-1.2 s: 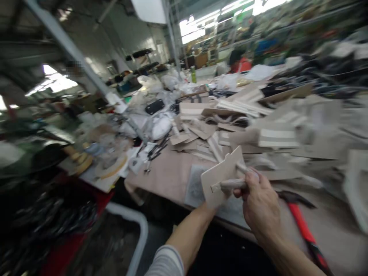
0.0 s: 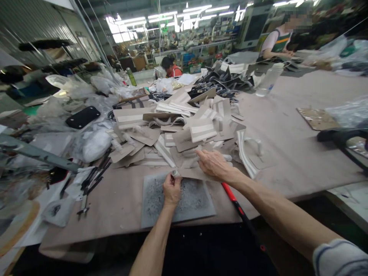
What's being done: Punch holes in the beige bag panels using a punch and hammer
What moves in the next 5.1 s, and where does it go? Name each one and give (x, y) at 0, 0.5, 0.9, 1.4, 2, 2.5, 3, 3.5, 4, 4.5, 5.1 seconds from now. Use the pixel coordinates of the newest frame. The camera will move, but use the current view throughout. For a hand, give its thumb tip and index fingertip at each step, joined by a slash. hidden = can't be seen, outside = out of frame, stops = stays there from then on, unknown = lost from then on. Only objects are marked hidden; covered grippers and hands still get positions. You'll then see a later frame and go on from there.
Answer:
claw hammer with red and black handle: (234, 200) (234, 200) (234, 200) (234, 198) (223, 183) (227, 185) (240, 195) (240, 195) (240, 195) (236, 193) (222, 182)
metal hole punch with white wrap: (174, 175) (185, 171) (189, 172) (191, 172) (193, 176) (194, 176) (193, 175) (170, 160) (187, 174) (187, 174) (190, 177)
beige bag panel with handle: (195, 165) (204, 206) (204, 206) (203, 208) (203, 208) (203, 208) (203, 208) (198, 204) (200, 208) stops
left hand: (180, 176)/(177, 174) (190, 174)/(188, 170) (194, 175)/(193, 172) (195, 176)/(194, 173) (195, 180)/(197, 176) (195, 180)/(197, 176) (198, 180)/(196, 175) (177, 163)/(173, 159) (193, 176)/(190, 172) (192, 178)/(191, 175) (193, 181)/(193, 178)
right hand: (200, 162)/(197, 156) (198, 199)/(197, 189) (198, 197)/(197, 188) (231, 197)/(233, 196) (225, 184)/(221, 181) (226, 187)/(221, 177) (219, 197)/(210, 184) (201, 192)/(201, 191) (192, 197)/(195, 192) (233, 194)/(236, 195) (215, 186)/(218, 190)

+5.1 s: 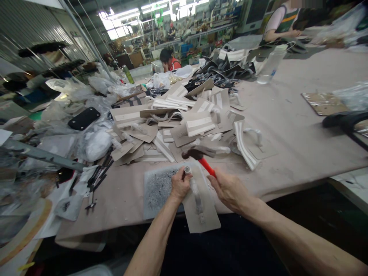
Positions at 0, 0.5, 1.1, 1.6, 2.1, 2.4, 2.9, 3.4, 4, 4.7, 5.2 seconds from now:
claw hammer with red and black handle: (214, 174) (208, 173) (232, 184) (231, 189) (231, 189) (231, 189) (231, 189) (231, 189) (231, 189) (232, 189) (217, 179)
metal hole punch with white wrap: (187, 171) (187, 172) (188, 173) (167, 177) (168, 176) (169, 175) (164, 178) (173, 170) (186, 167) (188, 168) (188, 171)
beige bag panel with handle: (200, 200) (200, 200) (200, 200) (190, 186) hidden hidden hidden hidden hidden hidden hidden
beige bag panel with handle: (192, 146) (192, 146) (192, 146) (192, 146) (192, 146) (190, 146) (178, 157) (197, 197) (200, 198) stops
left hand: (190, 175)/(190, 172) (190, 176)/(191, 173) (192, 176)/(191, 173) (172, 177)/(171, 176) unknown
right hand: (210, 178)/(213, 182) (212, 171)/(215, 175) (216, 187)/(211, 177) (201, 172)/(194, 168) (162, 184)/(155, 175) (200, 148)/(193, 143) (192, 150)/(190, 150) (190, 191)/(191, 183) (191, 194)/(191, 188) (228, 193)/(231, 196) (216, 178)/(221, 182)

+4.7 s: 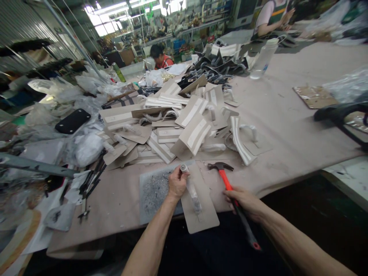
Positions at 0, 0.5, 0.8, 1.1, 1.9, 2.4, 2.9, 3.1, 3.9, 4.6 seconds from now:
claw hammer with red and black handle: (229, 189) (214, 181) (253, 150) (224, 178) (230, 186) (230, 186) (230, 186) (230, 186) (226, 186) (234, 161)
metal hole punch with white wrap: (184, 169) (185, 172) (186, 170) (186, 171) (170, 163) (170, 167) (179, 167) (181, 169) (183, 169) (185, 172)
left hand: (188, 173)/(187, 169) (187, 174)/(189, 171) (188, 175)/(189, 173) (188, 175)/(189, 174) (176, 164)/(173, 162) (176, 170)/(173, 166) (184, 170)/(183, 167) (186, 171)/(185, 169) (187, 174)/(187, 170) (187, 176)/(188, 172)
right hand: (226, 192)/(229, 195) (213, 179)/(218, 183) (228, 161)/(230, 165) (222, 183)/(227, 185) (191, 198)/(188, 197) (189, 188)/(193, 182) (190, 189)/(189, 181) (189, 190)/(188, 181) (219, 183)/(222, 186) (218, 167)/(219, 169)

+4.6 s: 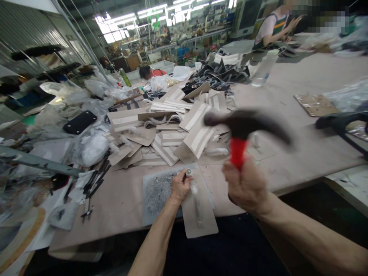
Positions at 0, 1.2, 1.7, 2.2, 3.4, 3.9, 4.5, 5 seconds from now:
claw hammer with red and black handle: (237, 163) (230, 193) (230, 193) (230, 193) (230, 193) (231, 192) (217, 178) (214, 181)
metal hole punch with white wrap: (188, 173) hidden (165, 185) (167, 183) (184, 169) (185, 170) (189, 172) (189, 175)
beige bag panel with handle: (217, 153) (217, 153) (217, 153) (218, 157) (198, 201) stops
right hand: (222, 168)/(223, 170) (196, 180)/(187, 175) unknown

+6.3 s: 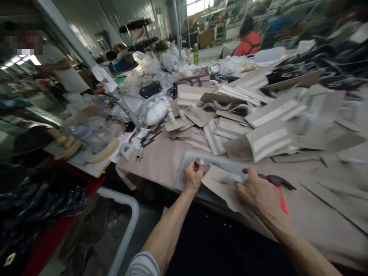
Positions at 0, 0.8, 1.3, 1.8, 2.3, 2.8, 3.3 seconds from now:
claw hammer with red and black handle: (285, 207) (285, 207) (285, 207) (290, 211) (316, 203) outside (291, 212)
metal hole punch with white wrap: (200, 163) (245, 165) (243, 166) (243, 167) (247, 172) stops
beige bag panel with handle: (233, 188) (242, 201) (243, 203) (247, 205) stops
left hand: (207, 165)/(204, 162) (250, 169)/(249, 165) (248, 171)/(247, 169) (249, 172)/(247, 169) (247, 177)/(250, 174) (247, 178)/(251, 175) (251, 178)/(251, 176)
right hand: (243, 181)/(248, 175) (244, 192)/(243, 183) (243, 192)/(240, 182) (286, 214)/(291, 213) (304, 203)/(307, 213) outside (289, 211)/(292, 215)

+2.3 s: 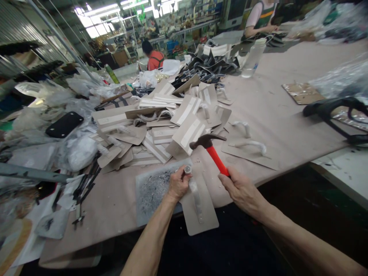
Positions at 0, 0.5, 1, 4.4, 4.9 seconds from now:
claw hammer with red and black handle: (225, 172) (255, 153) (225, 181) hidden (221, 184)
right hand: (219, 178)/(224, 184) (231, 164)/(235, 167) (222, 183)/(225, 184) unknown

